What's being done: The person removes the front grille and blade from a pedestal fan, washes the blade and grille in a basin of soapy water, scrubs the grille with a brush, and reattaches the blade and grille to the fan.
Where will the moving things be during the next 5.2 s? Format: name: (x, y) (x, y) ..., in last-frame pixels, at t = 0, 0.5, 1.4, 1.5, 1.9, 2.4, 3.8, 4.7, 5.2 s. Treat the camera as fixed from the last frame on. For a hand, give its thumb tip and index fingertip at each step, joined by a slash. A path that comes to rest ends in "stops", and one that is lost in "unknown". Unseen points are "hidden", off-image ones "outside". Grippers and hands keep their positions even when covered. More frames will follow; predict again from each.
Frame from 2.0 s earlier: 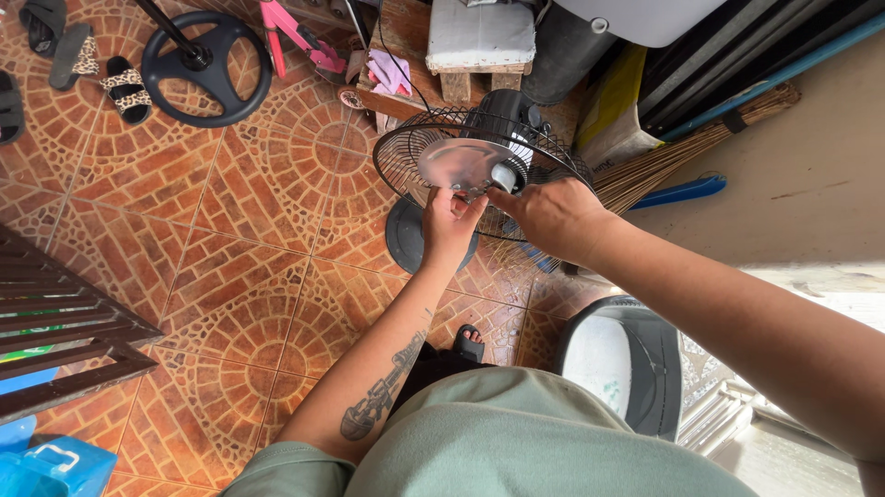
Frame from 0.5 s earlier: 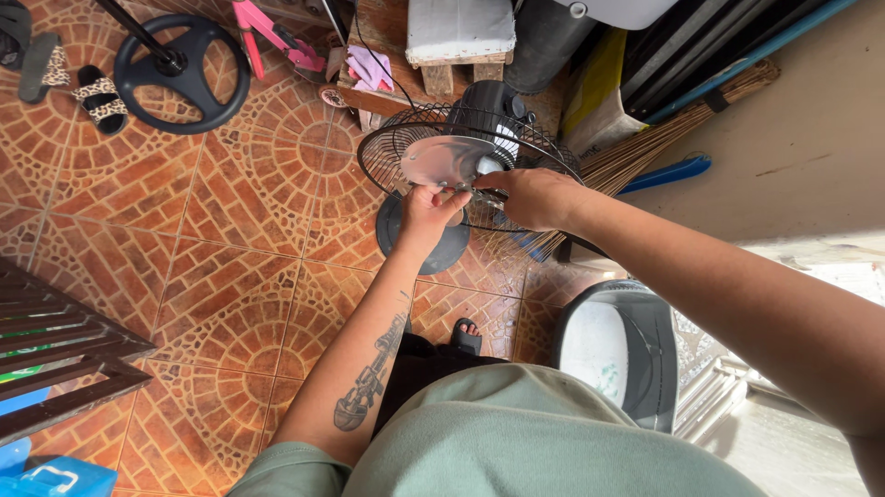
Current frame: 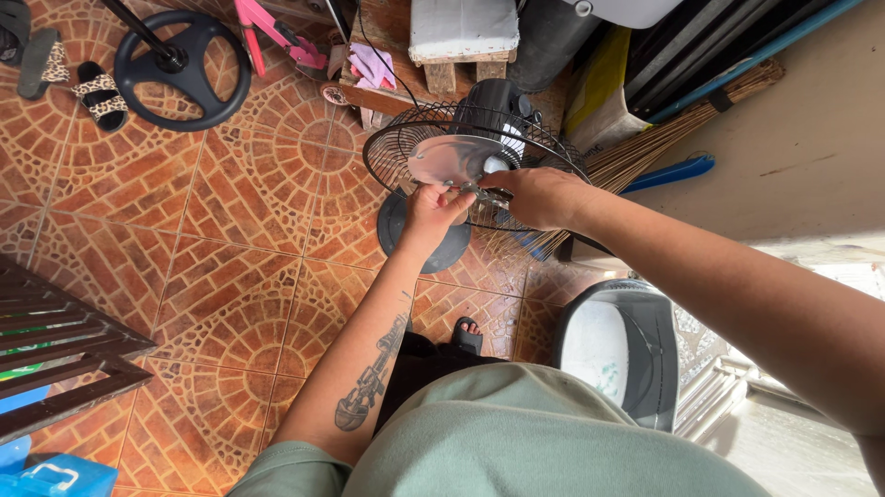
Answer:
black-handled screwdriver: hidden (526, 209) (495, 317) (483, 317) (419, 301) (422, 317) (588, 250) (551, 264) (550, 264)
metal fan blade: (459, 168) (444, 181) stops
left hand: (475, 196)/(467, 185) (434, 189)/(433, 175) (369, 329)/(378, 324) (371, 328)/(381, 322) (367, 322)/(376, 320) (386, 320)/(386, 317) (447, 207)/(455, 199) (453, 200)/(458, 190) (457, 191)/(465, 187)
right hand: (524, 205)/(480, 183) (504, 240)/(490, 213) (454, 302)/(456, 308) (439, 311)/(445, 314) (405, 312)/(408, 299) (389, 306)/(391, 305) (533, 237)/(517, 224) (511, 232)/(494, 221) (509, 231)/(491, 210)

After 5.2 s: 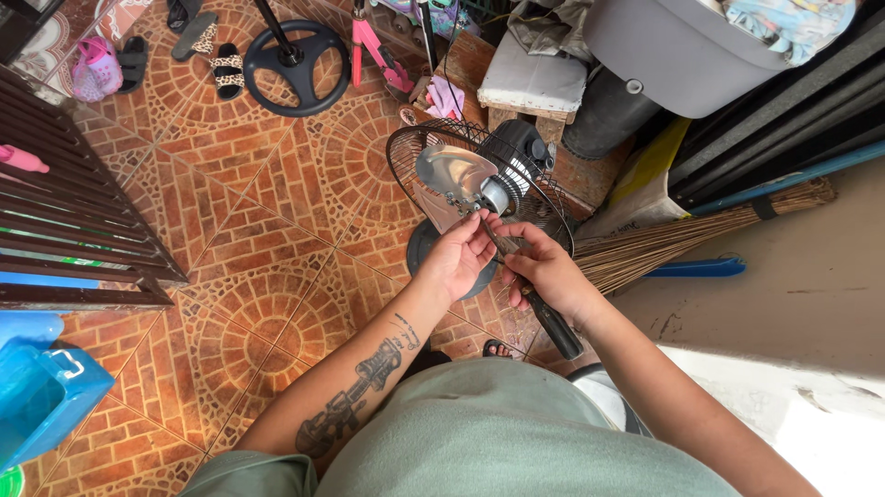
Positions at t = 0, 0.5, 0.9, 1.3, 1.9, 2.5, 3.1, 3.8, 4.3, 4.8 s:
black-handled screwdriver: (538, 305) (559, 317) (559, 327) (546, 319) (545, 316) (492, 229) (491, 227) (494, 223) (562, 282) (564, 279)
left hand: (474, 213)/(484, 211) (480, 223)/(493, 220) (487, 232)/(492, 233) (476, 224)/(480, 229) (472, 224)/(477, 220) (460, 188)/(451, 171) (460, 202)/(444, 206) (468, 215)/(453, 192) (464, 219)/(451, 201) (465, 216)/(450, 202)
right hand: (507, 260)/(496, 236) (515, 268)/(502, 232) (516, 279)/(503, 238) (501, 262)/(486, 220) (496, 258)/(481, 219) (502, 255)/(475, 212) (500, 252)/(472, 211) (501, 242)/(490, 215) (506, 246)/(501, 232) (497, 247)/(498, 232)

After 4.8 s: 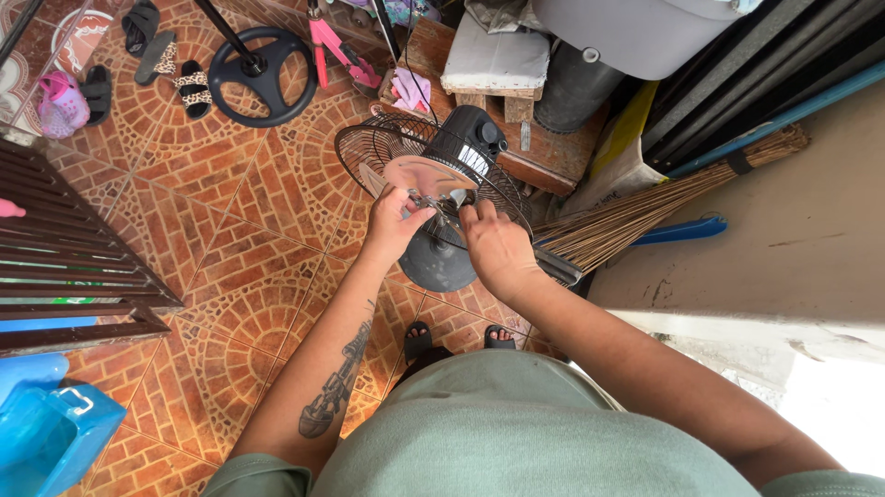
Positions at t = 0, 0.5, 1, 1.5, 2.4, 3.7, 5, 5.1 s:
black-handled screwdriver: (542, 258) (544, 258) (550, 257) (565, 222) (580, 207) (595, 219) (590, 204) (591, 204)
metal fan blade: (423, 185) (423, 185) (428, 188) (437, 187) (455, 187) (452, 184) (429, 175) (431, 174)
black pedestal fan: (455, 155) (457, 158) (462, 158) (473, 158) (493, 155) (492, 153) (467, 148) (469, 147)
left hand: (437, 208)/(421, 195) (440, 206)/(431, 202) (440, 208)/(438, 195) (455, 210)/(455, 207) (475, 213)/(478, 217) (470, 210)/(471, 213) (464, 218)/(458, 204) (468, 210)/(461, 196)
right hand: (472, 235)/(471, 219) (477, 238)/(471, 222) (482, 239)/(457, 214) (481, 227)/(459, 206) (491, 216)/(469, 200) (503, 212)/(473, 202) (492, 201)/(488, 184) (489, 201)/(486, 186)

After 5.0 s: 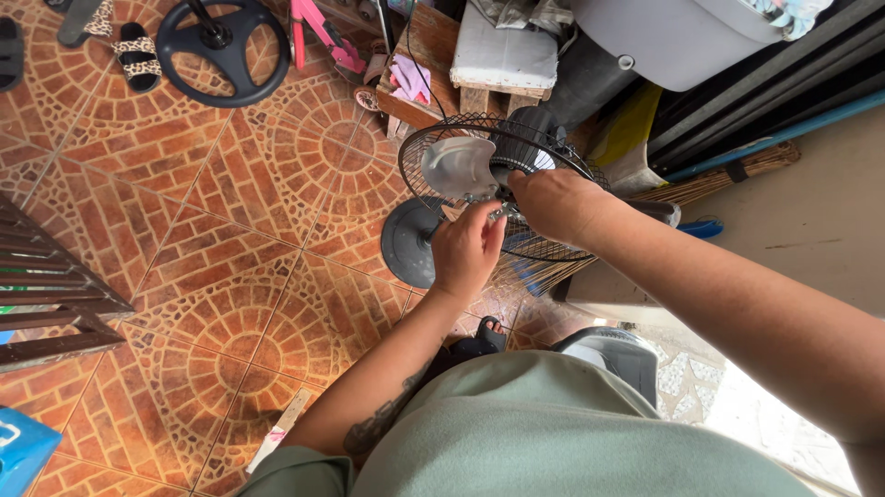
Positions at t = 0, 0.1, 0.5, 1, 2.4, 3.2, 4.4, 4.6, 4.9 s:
black-handled screwdriver: (636, 210) (637, 210) (632, 210) (611, 202) (595, 166) (601, 181) (583, 170) stops
metal fan blade: (466, 174) (467, 173) (469, 173) (470, 176) (460, 171) (459, 166) (447, 168) stops
black pedestal fan: (519, 149) (520, 148) (521, 149) (523, 151) (517, 143) (516, 140) (500, 144) stops
left hand: (505, 220)/(498, 205) (507, 212)/(501, 197) (503, 209)/(502, 200) (493, 217)/(513, 199) (505, 206)/(503, 192) (492, 199)/(491, 196) (487, 200)/(479, 199) (492, 198)/(480, 196) (489, 208)/(482, 191)
right hand: (535, 203)/(527, 186) (532, 203)/(525, 188) (531, 204)/(523, 189) (540, 223)/(523, 200) (523, 205)/(517, 195) (541, 209)/(519, 183) stops

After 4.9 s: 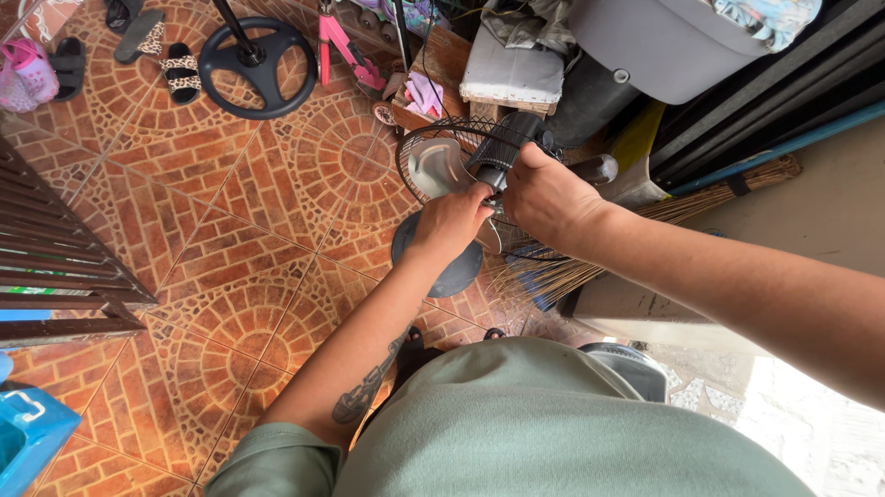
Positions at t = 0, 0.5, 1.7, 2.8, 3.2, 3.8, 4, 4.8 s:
black-handled screwdriver: (581, 173) (569, 158) (589, 183) (608, 198) (623, 202) (553, 234) (546, 225) (530, 232)
metal fan blade: (448, 175) (450, 175) (455, 179) (450, 183) (447, 185) (462, 184) (458, 183) (445, 199)
left hand: (489, 210)/(483, 194) (495, 210)/(485, 198) (500, 206)/(489, 201) (498, 210)/(490, 202) (495, 214)/(488, 199) (488, 213)/(486, 210) (481, 219)/(483, 202) (480, 230)/(480, 223)
right hand: (529, 210)/(532, 199) (526, 206)/(530, 202) (541, 225)/(543, 216) (552, 224)/(544, 209) (553, 227)/(550, 217) (589, 253)/(577, 240) (589, 255)/(568, 234) (550, 253)/(547, 239)

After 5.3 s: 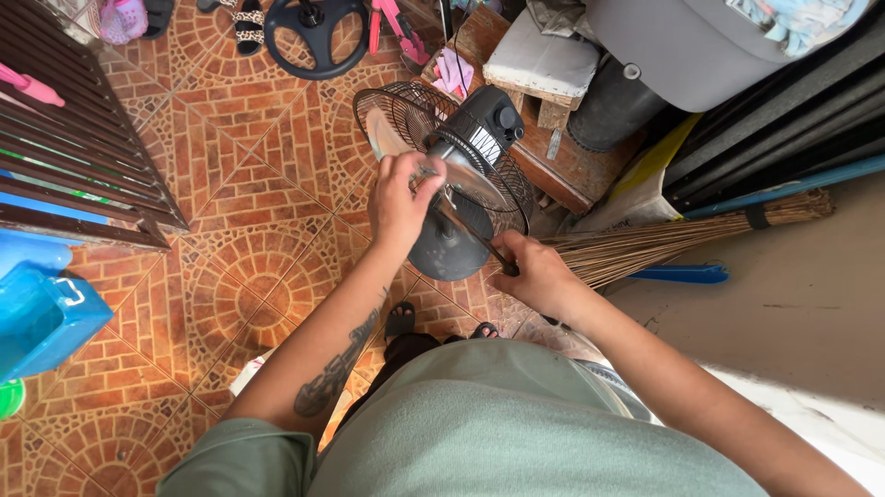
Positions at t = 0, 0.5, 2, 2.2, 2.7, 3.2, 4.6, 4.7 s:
black-handled screwdriver: (503, 261) (493, 221) (491, 224) (491, 224) (488, 215) (485, 202) (475, 201) (476, 201)
metal fan blade: (426, 168) (421, 159) (456, 172) (456, 172) (452, 169) (445, 166) (429, 162) (429, 162)
black pedestal fan: (467, 141) (473, 144) (491, 148) stops
left hand: (440, 177)/(415, 155) (442, 172)/(429, 177) (459, 200)/(440, 194) (459, 199)/(439, 195) (457, 195)/(441, 189) (463, 197)/(442, 197) (446, 183)/(445, 181) (445, 183)/(444, 182)
right hand: (495, 278)/(498, 246) (507, 248)/(508, 220) (503, 247)/(505, 224) (504, 246)/(505, 222) (499, 240)/(498, 221) (508, 234)/(494, 206) (499, 236)/(478, 202) (499, 236)/(479, 202)

